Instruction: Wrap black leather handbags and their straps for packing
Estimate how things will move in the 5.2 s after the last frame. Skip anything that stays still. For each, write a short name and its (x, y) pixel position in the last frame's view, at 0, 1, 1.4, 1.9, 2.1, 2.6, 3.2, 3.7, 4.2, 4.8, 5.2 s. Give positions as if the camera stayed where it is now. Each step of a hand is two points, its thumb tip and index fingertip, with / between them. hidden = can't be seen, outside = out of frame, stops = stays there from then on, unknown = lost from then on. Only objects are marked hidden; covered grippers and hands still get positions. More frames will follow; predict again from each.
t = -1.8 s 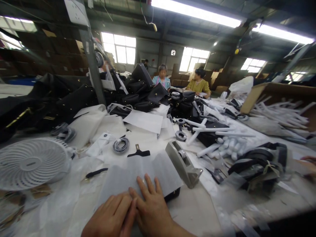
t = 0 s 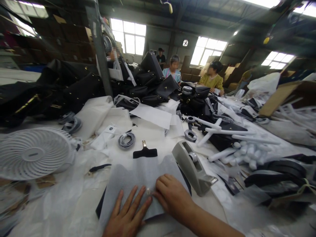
left hand: (136, 210)/(151, 200) (144, 218)/(148, 196) (143, 217)/(147, 196) (144, 215)/(146, 192) (142, 213)/(147, 191) (140, 210)/(148, 194) (143, 211)/(148, 196) (143, 209)/(148, 195) (148, 210)/(149, 192) (142, 192)/(146, 190) (144, 193)/(149, 189)
right hand: (155, 195)/(154, 193) (155, 197)/(149, 191) (155, 216)/(150, 190) (155, 205)/(149, 186) (157, 209)/(150, 189) (158, 205)/(150, 186) (159, 205)/(151, 189) (160, 204)/(150, 190) (159, 204)/(150, 189) stops

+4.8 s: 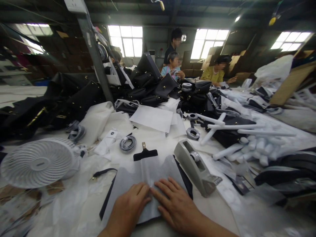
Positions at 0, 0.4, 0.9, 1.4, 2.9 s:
left hand: (144, 194)/(148, 192) (145, 196)/(150, 191) (144, 198)/(150, 193) (142, 201)/(150, 193) (141, 196)/(143, 181)
right hand: (160, 208)/(151, 190) (160, 209)/(151, 189) (161, 209)/(151, 190) (158, 209)/(149, 197) (153, 183)/(152, 168)

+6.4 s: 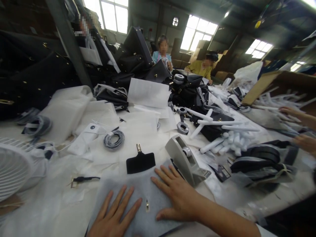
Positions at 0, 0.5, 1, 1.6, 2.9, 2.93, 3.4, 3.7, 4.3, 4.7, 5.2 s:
white foam wrapping sheet: (143, 203) (144, 206) (143, 208) (146, 211) (145, 210) (145, 211) (146, 214) (146, 213) (145, 211) (144, 211) (143, 217)
black leather handbag with gold clasp: (145, 200) (147, 204) (146, 205) (147, 205) (147, 207) (147, 207) (148, 211) (148, 211) (146, 209) (145, 213) (145, 218)
left hand: (137, 233)/(141, 202) (140, 204)/(139, 186) (142, 200)/(135, 180) (142, 199)/(135, 186) (141, 199)/(143, 182) (141, 200)/(143, 182) (146, 228)/(141, 188) (145, 226)/(144, 191) (147, 228)/(148, 194) (147, 229)/(148, 195) (146, 230)/(143, 200)
right hand: (159, 222)/(152, 179) (160, 224)/(154, 178) (158, 195)/(155, 174) (154, 194)/(159, 185) (157, 204)/(148, 186) (158, 208)/(148, 186) outside/(150, 188) (162, 232)/(149, 187) (146, 169)/(143, 155) (142, 167)/(139, 162) (149, 217)/(141, 214)

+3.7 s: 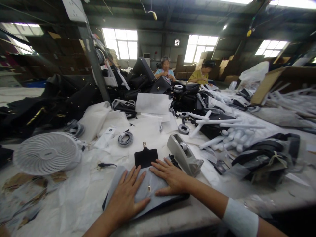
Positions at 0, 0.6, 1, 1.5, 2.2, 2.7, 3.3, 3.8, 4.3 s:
white foam wrapping sheet: (147, 188) (147, 187) (146, 187) (145, 192) (145, 194) (146, 193) (145, 196) (145, 196) (142, 196)
left hand: (147, 199)/(146, 173) (148, 200)/(149, 176) (148, 200)/(149, 176) (147, 201)/(146, 180) (143, 197)/(138, 183) (142, 194)/(143, 180) (148, 184)/(154, 184) (149, 185)/(153, 191) (147, 188)/(145, 189)
right hand: (158, 198)/(150, 170) (148, 156)/(146, 147) (144, 154)/(143, 151) (148, 186)/(142, 185) (148, 198)/(145, 184) (149, 199)/(144, 181) (149, 199)/(146, 174) (148, 200)/(149, 168) (148, 199)/(148, 168)

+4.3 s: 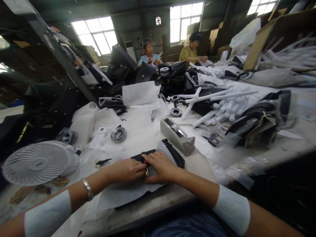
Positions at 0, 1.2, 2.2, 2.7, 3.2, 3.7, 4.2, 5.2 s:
white foam wrapping sheet: (139, 182) (141, 184) (140, 182) (140, 183) (142, 179) (143, 181) (143, 181) (132, 181)
left hand: (143, 173)/(142, 175) (143, 173)/(143, 176) (144, 172)/(145, 173) (142, 171)/(145, 174) (145, 177)/(146, 179) (146, 175)/(145, 178) (148, 159)/(146, 163) outside
right hand: (146, 183)/(142, 156) (146, 184)/(141, 158) (146, 184)/(142, 158) (145, 184)/(144, 162) (144, 183)/(141, 160) (148, 183)/(141, 166) (149, 175)/(143, 171) (147, 176)/(142, 163)

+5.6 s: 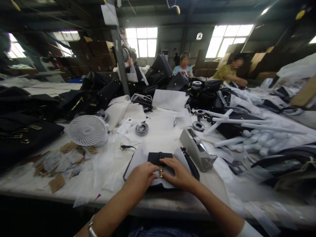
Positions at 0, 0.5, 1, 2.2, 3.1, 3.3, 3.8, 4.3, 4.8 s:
left hand: (158, 176)/(162, 175) (146, 186)/(145, 192) (124, 214)/(129, 200) (153, 189)/(164, 182) (157, 167)/(157, 166) (155, 164)/(156, 156) (157, 166)/(153, 152) (157, 162)/(155, 148) (156, 162)/(154, 148)
right hand: (163, 174)/(160, 161) (163, 176)/(159, 162) (163, 175)/(159, 162) (175, 168)/(171, 168) (168, 160)/(163, 154) (172, 162)/(163, 153) (164, 162)/(165, 152) (161, 158)/(167, 157) (161, 157)/(169, 158)

